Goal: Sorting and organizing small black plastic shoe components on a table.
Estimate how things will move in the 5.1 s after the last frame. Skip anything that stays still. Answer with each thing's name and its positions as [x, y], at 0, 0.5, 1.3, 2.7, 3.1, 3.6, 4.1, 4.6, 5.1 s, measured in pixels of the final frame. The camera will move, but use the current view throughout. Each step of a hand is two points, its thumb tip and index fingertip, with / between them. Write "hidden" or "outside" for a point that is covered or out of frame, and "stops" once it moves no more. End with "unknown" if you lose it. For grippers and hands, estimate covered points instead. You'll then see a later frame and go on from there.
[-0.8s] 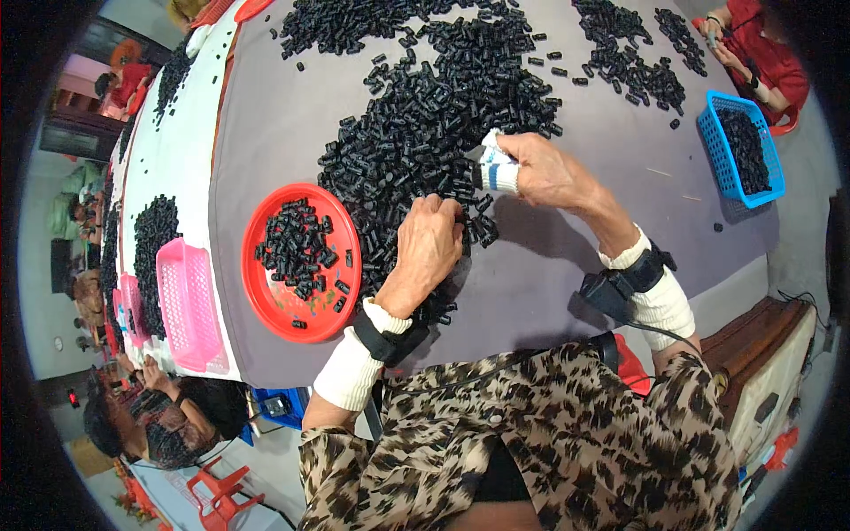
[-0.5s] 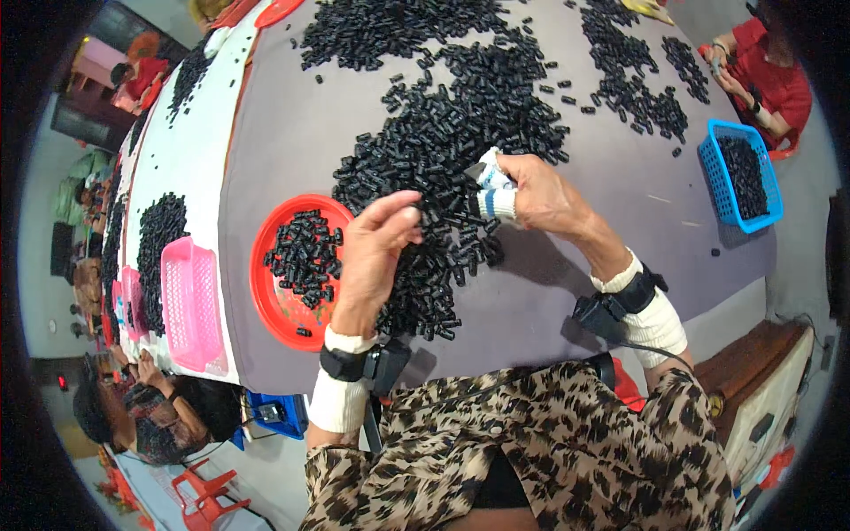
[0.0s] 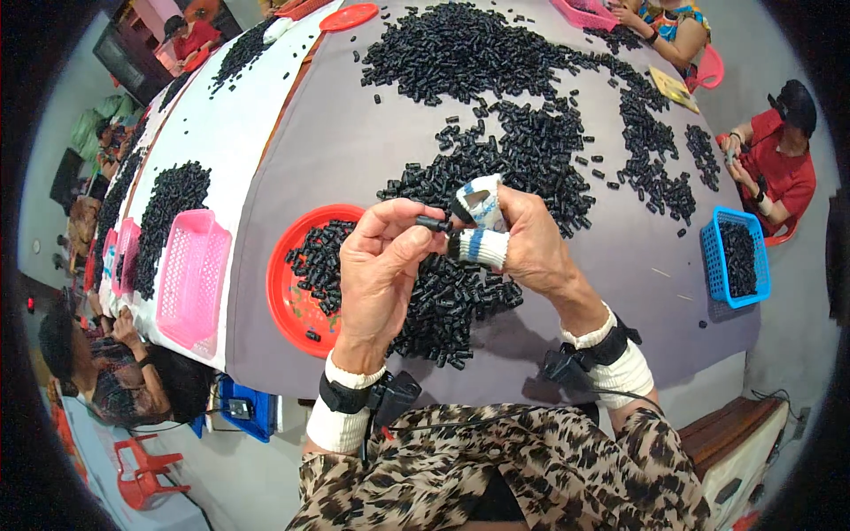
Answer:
small metal blade with cloth-wrapped handle: [479, 202] [499, 198] [472, 205] [455, 222] [460, 220] [458, 218] [458, 226] [467, 212] [470, 213]
small black plastic cylinder: [432, 223] [449, 221] [443, 226] [449, 239] [448, 236] [447, 237] [450, 242] [452, 225] [457, 232]
left hand: [418, 231]/[417, 205] [428, 225]/[433, 211] [419, 216]/[439, 196] [437, 218]/[445, 206] [432, 218]/[443, 202] [427, 218]/[441, 203] [430, 223]/[443, 206] [446, 228]/[448, 205] [448, 218]/[453, 205]
right hand: [450, 245]/[456, 219] [466, 229]/[460, 202] [454, 260]/[464, 226] [444, 260]/[462, 234] [448, 259]/[464, 239] [448, 265]/[467, 239] [446, 267]/[466, 242] [451, 261]/[470, 235] [451, 260]/[470, 236]

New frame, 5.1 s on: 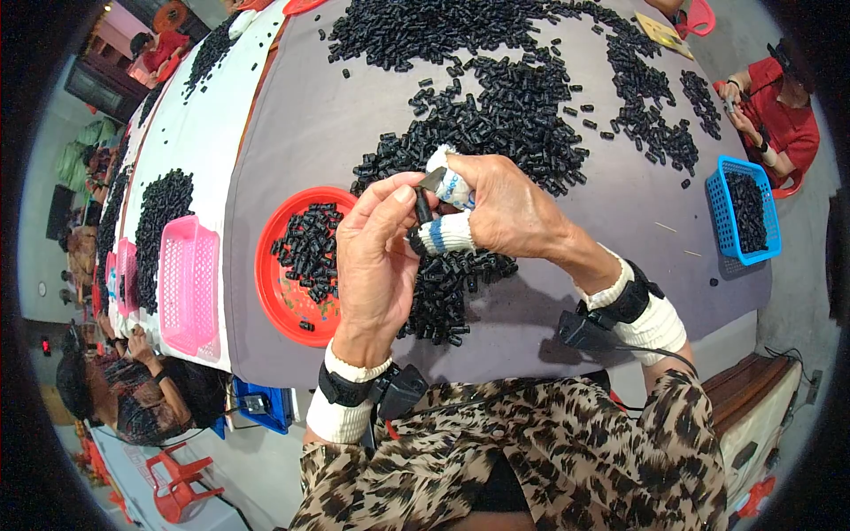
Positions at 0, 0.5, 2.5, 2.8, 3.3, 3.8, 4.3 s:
small metal blade with cloth-wrapped handle: [437, 182] [433, 173] [415, 204] [439, 171] [496, 149] [500, 167] [455, 170]
small black plastic cylinder: [422, 206] [409, 205] [409, 223] [330, 218] hidden hidden hidden
left hand: [409, 192]/[415, 176] [389, 202]/[403, 169] [387, 206]/[404, 183] [314, 212]/[318, 196] [416, 214]/[406, 190] [434, 220]/[436, 210] [398, 194]/[402, 188]
right hand: [421, 237]/[441, 207] [415, 229]/[433, 198] [411, 249]/[428, 217] [435, 204]/[441, 188] [498, 173]/[509, 174] [502, 191]/[505, 192] [439, 210]/[441, 188]

